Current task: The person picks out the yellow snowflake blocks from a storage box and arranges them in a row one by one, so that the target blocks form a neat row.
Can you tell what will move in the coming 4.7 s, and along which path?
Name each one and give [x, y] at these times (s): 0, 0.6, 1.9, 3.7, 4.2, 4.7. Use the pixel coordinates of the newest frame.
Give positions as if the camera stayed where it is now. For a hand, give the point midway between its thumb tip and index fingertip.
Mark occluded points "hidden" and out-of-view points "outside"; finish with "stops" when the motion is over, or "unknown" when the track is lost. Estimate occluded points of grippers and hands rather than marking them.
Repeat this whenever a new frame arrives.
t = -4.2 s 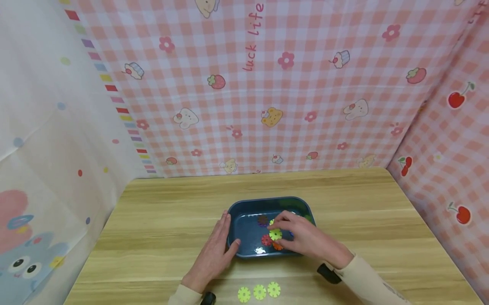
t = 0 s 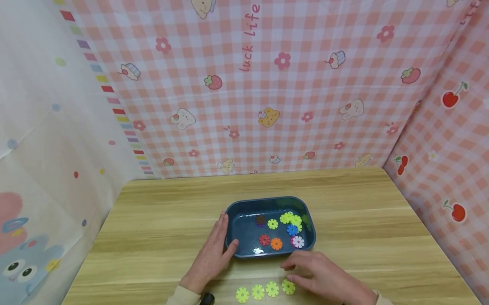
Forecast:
right hand: [280, 267] [279, 240] [270, 223] [266, 225] stops

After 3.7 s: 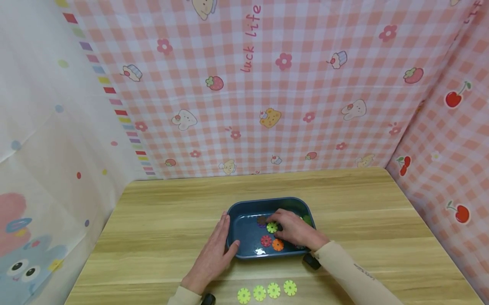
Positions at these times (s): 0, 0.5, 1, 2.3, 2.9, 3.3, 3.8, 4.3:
yellow snowflake block: [272, 227] [271, 228] [271, 229] [272, 226] [280, 233] [285, 241] [294, 251] [299, 264]
right hand: [268, 225] [268, 225] [269, 227] [269, 225] [277, 231] [281, 238] [289, 248] [293, 261]

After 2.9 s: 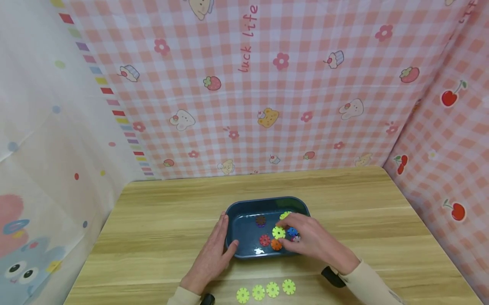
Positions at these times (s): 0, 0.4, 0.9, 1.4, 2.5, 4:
yellow snowflake block: [278, 232] [283, 240] [292, 250] [298, 263] [302, 283] [304, 283]
right hand: [275, 231] [280, 238] [287, 247] [292, 260] [295, 279] [295, 263]

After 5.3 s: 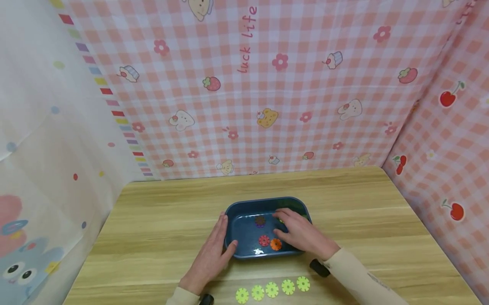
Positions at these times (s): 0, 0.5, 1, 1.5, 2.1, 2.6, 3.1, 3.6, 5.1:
right hand: [271, 220] [266, 222] [261, 223] [266, 222] [264, 226] [267, 227] [263, 227] [263, 227] [266, 221]

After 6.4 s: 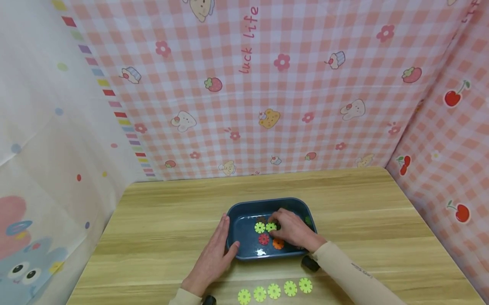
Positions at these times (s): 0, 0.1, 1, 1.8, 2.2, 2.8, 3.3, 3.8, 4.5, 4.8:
yellow snowflake block: [270, 227] [270, 226] [276, 225] [288, 234] [295, 243] [310, 259] [317, 272] [320, 278] stops
right hand: [267, 225] [266, 224] [272, 223] [284, 232] [290, 241] [303, 255] [309, 268] [311, 275] [312, 278] [312, 279]

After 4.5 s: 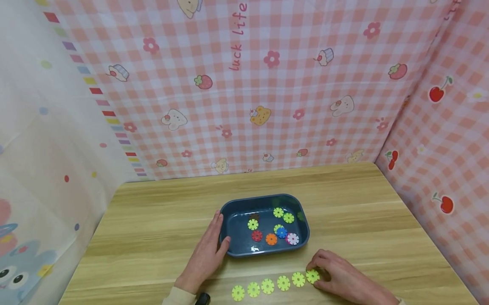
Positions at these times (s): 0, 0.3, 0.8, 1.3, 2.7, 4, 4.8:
right hand: [304, 272] [304, 273] [298, 256] [283, 231] [249, 217] [249, 223] [247, 218]

